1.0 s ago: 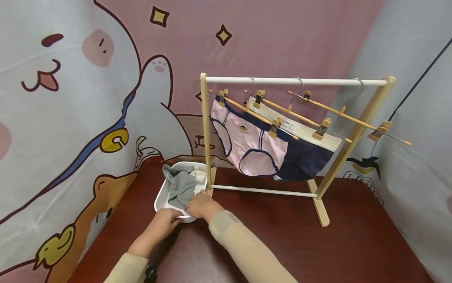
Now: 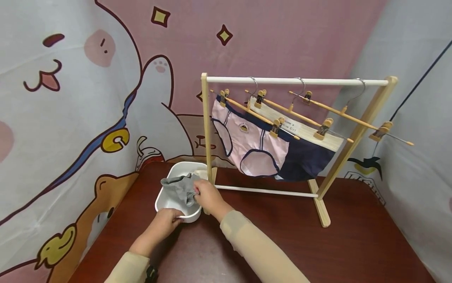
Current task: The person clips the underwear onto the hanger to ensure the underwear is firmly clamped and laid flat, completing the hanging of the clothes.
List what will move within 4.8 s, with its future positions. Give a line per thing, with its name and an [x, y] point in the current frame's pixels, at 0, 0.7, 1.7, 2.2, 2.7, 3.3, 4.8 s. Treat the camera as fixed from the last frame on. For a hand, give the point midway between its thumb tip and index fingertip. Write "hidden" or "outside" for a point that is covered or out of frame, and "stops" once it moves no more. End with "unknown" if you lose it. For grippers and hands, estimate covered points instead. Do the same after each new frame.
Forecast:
gray underwear with cream waistband: [183, 190] [191, 195] [216, 203] [238, 220] [249, 223] [251, 224] [255, 233]
left hand: [188, 221] [187, 221] [187, 222] [189, 221] [188, 221] [202, 210] [234, 217]
right hand: [204, 195] [212, 182] [250, 194] [272, 212] [288, 226] [284, 217] [279, 221]

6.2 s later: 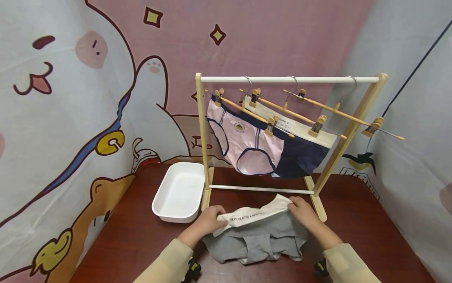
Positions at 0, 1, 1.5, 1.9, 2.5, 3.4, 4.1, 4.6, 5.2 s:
gray underwear with cream waistband: [256, 234] [255, 225] [260, 222] [260, 228] [256, 231] [256, 231] [257, 230] [259, 237] [259, 240]
left hand: [232, 221] [222, 200] [220, 193] [220, 199] [225, 201] [242, 227] [238, 252] [236, 259] [244, 227]
right hand: [293, 206] [308, 198] [311, 197] [307, 208] [299, 211] [284, 224] [291, 247] [296, 255] [283, 231]

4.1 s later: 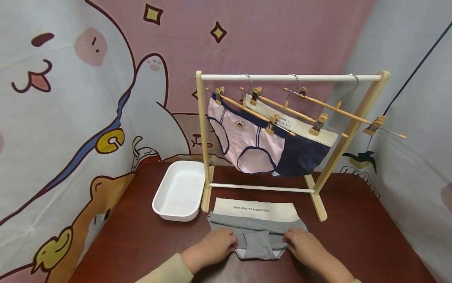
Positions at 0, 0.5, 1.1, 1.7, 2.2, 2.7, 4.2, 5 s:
gray underwear with cream waistband: [257, 229] [259, 235] stops
left hand: [239, 251] [237, 257] [244, 225] [244, 224] [242, 225] [242, 225] [209, 139] [210, 139]
right hand: [291, 245] [296, 253] [283, 229] [282, 226] [283, 224] [283, 223] [357, 111] [345, 110]

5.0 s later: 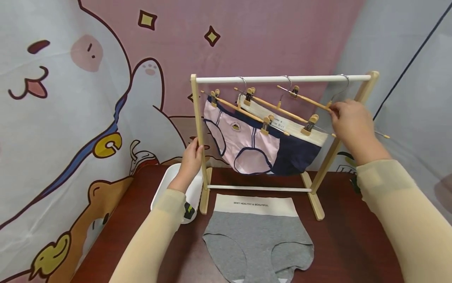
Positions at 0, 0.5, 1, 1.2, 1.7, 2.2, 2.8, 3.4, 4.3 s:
wooden clip hanger: [330, 110] [333, 106] [340, 118] [342, 125] [340, 150] [336, 170] [321, 192] [297, 205] [253, 198]
right hand: [337, 109] [339, 106] [348, 119] [350, 126] [349, 151] [343, 172] [328, 195] [304, 208] [261, 199]

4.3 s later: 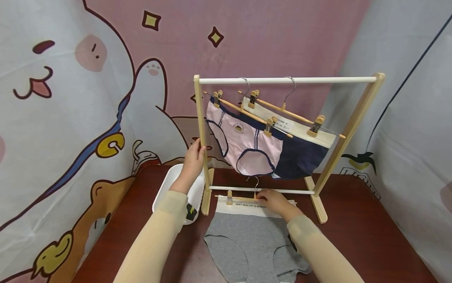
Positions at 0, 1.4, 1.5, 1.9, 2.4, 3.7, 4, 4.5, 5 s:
left hand: [209, 142] [209, 142] [209, 142] [209, 142] [209, 156] [229, 209] [224, 201] stops
right hand: [263, 201] [260, 195] [260, 196] [261, 196] [259, 200] [268, 213] [242, 196] [233, 190] [236, 185]

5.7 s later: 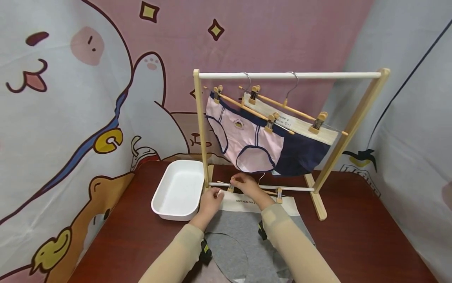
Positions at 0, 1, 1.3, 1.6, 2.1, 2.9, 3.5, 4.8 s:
gray underwear with cream waistband: [254, 234] [254, 234] [254, 234] [254, 234] [254, 234] [256, 233] [260, 236] [264, 238]
left hand: [227, 194] [229, 194] [230, 193] [228, 194] [227, 192] [221, 190] [247, 190] [285, 199]
right hand: [237, 181] [238, 180] [237, 182] [237, 183] [234, 183] [243, 187] [297, 207] [299, 210]

